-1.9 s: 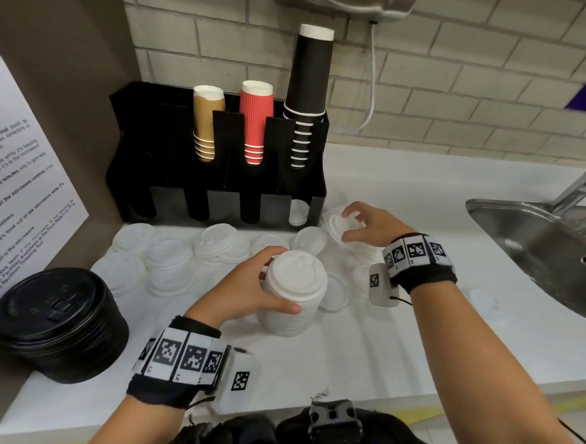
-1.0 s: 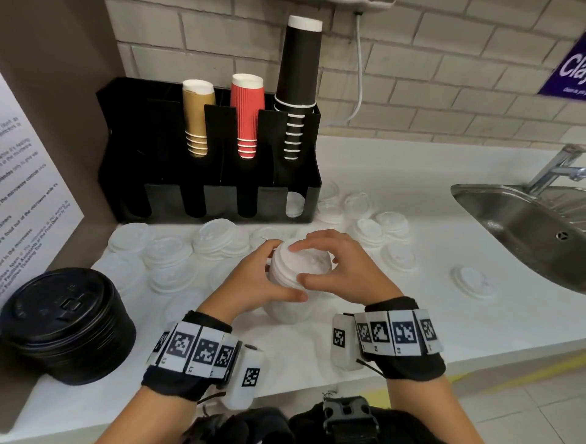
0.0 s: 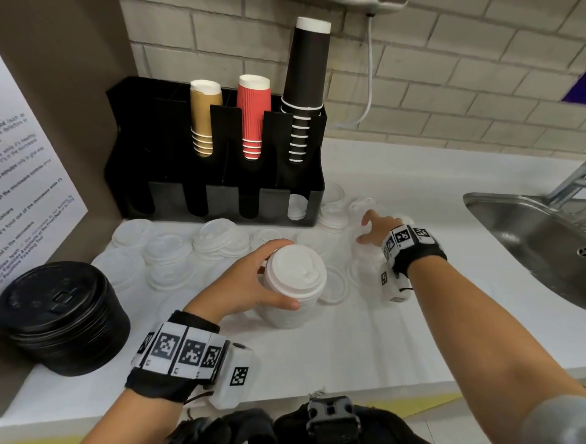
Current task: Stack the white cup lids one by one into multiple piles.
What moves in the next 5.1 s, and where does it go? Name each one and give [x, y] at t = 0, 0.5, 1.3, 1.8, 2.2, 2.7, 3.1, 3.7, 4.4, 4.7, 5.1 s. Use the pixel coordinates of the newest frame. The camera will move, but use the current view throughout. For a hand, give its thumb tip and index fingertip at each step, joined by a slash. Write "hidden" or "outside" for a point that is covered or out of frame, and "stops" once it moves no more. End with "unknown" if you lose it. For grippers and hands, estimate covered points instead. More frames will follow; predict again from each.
white cup lid: hidden hidden hidden hidden [356, 210] [308, 256] [299, 266] hidden hidden hidden hidden
right hand: [357, 238]/[368, 224] [342, 237]/[351, 219] [366, 263]/[358, 228] [396, 269]/[356, 241] [353, 227]/[355, 192] [309, 268]/[302, 244] [291, 292]/[287, 261] [337, 222]/[338, 212] [398, 238]/[404, 235] [388, 250]/[400, 237] [395, 235]/[403, 212]

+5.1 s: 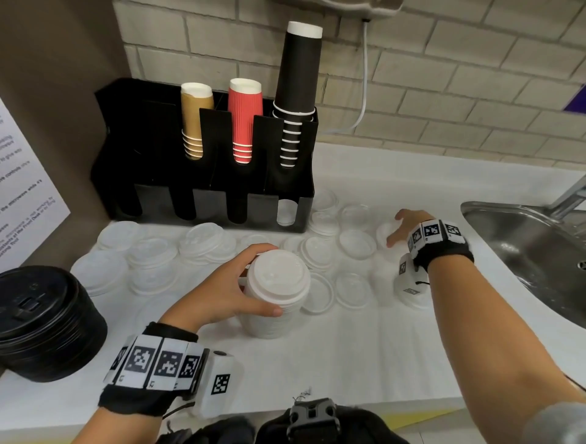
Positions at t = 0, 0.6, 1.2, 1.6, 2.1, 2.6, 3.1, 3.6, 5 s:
white cup lid: [389, 234] [291, 258] [273, 272] [272, 271] hidden hidden hidden hidden hidden
white cup lid: [325, 200] [325, 200] [325, 200] [325, 200] [325, 200] [325, 200] [324, 204] [337, 200] [341, 157]
right hand: [386, 244]/[396, 220] [295, 276]/[292, 234] [274, 297]/[265, 252] [279, 302]/[274, 256] [306, 236]/[325, 216] [350, 227]/[353, 208] [336, 208]/[332, 202] [362, 195]/[356, 203] [349, 142]/[343, 146]

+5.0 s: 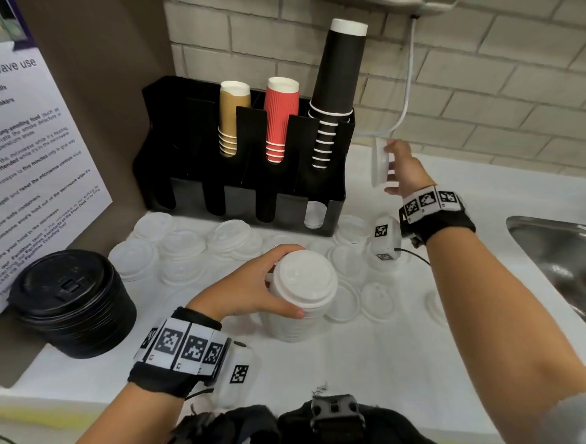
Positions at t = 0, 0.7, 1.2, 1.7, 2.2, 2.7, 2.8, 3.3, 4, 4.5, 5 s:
white cup lid: [379, 161] [308, 274] [304, 274] hidden hidden hidden hidden hidden hidden hidden hidden
white cup lid: [386, 225] [386, 225] [386, 225] hidden hidden hidden hidden [415, 243] [323, 256] [302, 277] hidden
left hand: [303, 314]/[310, 254] [306, 317]/[305, 254] [305, 319]/[305, 253] [307, 316]/[309, 248] [305, 314]/[310, 250] [305, 314]/[310, 251] [305, 314]/[311, 251] [305, 313]/[308, 250] [307, 311]/[299, 246] [309, 311]/[301, 251] [277, 246]/[278, 254]
right hand: [387, 145]/[380, 149] [297, 283]/[300, 252] [291, 298]/[293, 254] [394, 218]/[396, 205] [421, 199]/[410, 197] [401, 246]/[412, 234] [398, 244]/[405, 219] [406, 237]/[416, 220] [323, 249]/[320, 234] [294, 288]/[296, 254] [336, 274]/[334, 266]

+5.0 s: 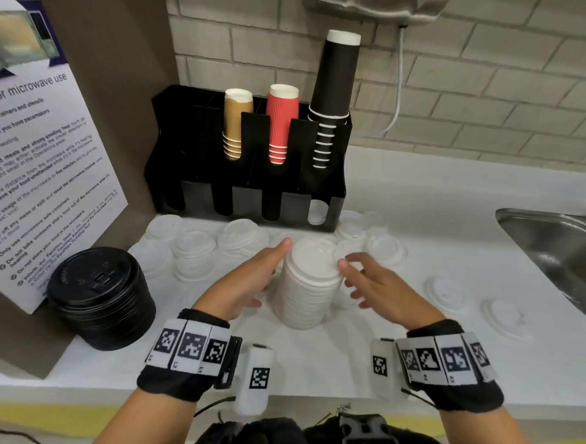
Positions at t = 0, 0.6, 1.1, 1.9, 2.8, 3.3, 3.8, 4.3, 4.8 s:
tall stack of white lids: [308, 283] [302, 284] [309, 275] [295, 238] [166, 161] [147, 157] [127, 123] [115, 121] [119, 134]
white cup lid: [149, 256] [149, 256] [149, 256] [149, 256] hidden hidden [179, 229] [221, 228] hidden
left hand: [288, 237]/[287, 248] [278, 237]/[287, 271] [282, 234]/[294, 277] [262, 202]/[292, 223] [161, 187]/[172, 153] [143, 173]/[144, 153] [113, 142]/[129, 127] [104, 140]/[118, 121] [109, 154]/[121, 135]
right hand: [344, 260]/[340, 256] [325, 262]/[315, 266] [333, 249]/[318, 263] [318, 202]/[296, 220] [176, 251]/[169, 219] unknown

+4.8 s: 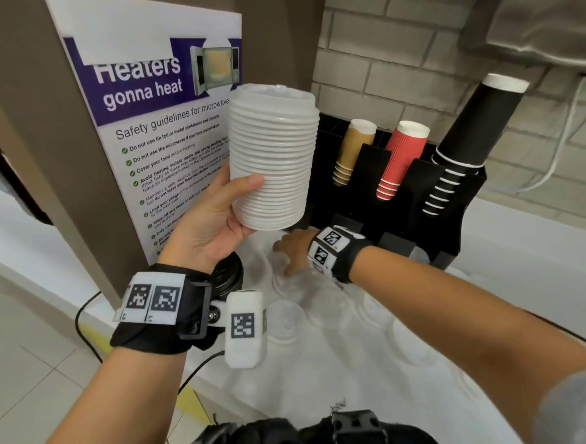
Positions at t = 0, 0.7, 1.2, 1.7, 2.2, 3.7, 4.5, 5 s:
tall stack of white lids: [273, 157] [307, 164] [342, 203] [301, 235] [259, 251] [252, 252] [245, 237] [245, 237]
left hand: [271, 179]/[266, 153] [306, 182]/[293, 159] [342, 236]/[304, 182] [302, 228]/[297, 180] [268, 243]/[250, 212] [259, 229]/[257, 223] [345, 240]/[352, 228] [336, 242]/[343, 236]
right hand: [281, 274]/[274, 249] [326, 241]/[312, 212] [340, 248]/[339, 198] [307, 264]/[298, 226] [269, 286]/[266, 249] [266, 276]/[271, 255] [415, 200]/[415, 198] [405, 249]/[366, 253]

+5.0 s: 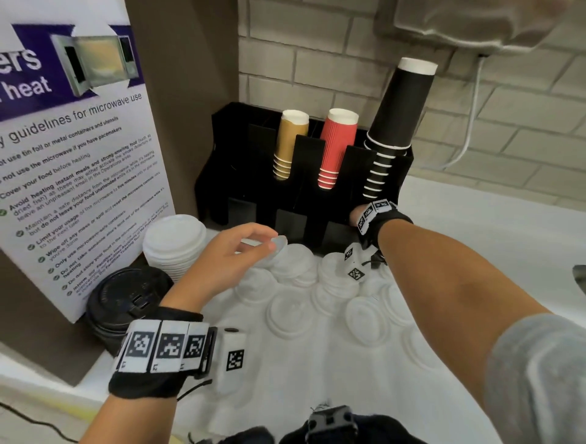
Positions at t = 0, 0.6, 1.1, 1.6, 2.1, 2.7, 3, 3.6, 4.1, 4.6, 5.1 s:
small white cup lid: hidden [369, 203] [298, 245] [299, 253] [295, 250] [239, 219] [231, 222] [264, 242] [229, 215] [225, 210] [223, 216]
small white cup lid: hidden hidden hidden hidden hidden hidden [240, 315] [273, 246] hidden hidden hidden
small white cup lid: hidden hidden [224, 258] [224, 258] [224, 258] hidden hidden hidden hidden hidden [253, 204]
left hand: [275, 241]/[282, 234] [286, 248]/[291, 236] [301, 272]/[289, 216] [309, 288]/[289, 229] [301, 266]/[289, 215] [246, 220]/[237, 186] [230, 216]/[233, 190] [261, 227]/[274, 209] [235, 202]/[233, 190] [228, 199]/[226, 183] [229, 200]/[227, 185]
right hand: [344, 238]/[308, 248] [380, 186]/[383, 182] [301, 236]/[284, 231] [308, 247]/[299, 237] [300, 242]/[295, 218] [230, 348]/[207, 325] [240, 341]/[228, 299] [271, 264]/[276, 218] [261, 220]/[254, 215] [225, 275]/[226, 250] [242, 199]/[238, 185]

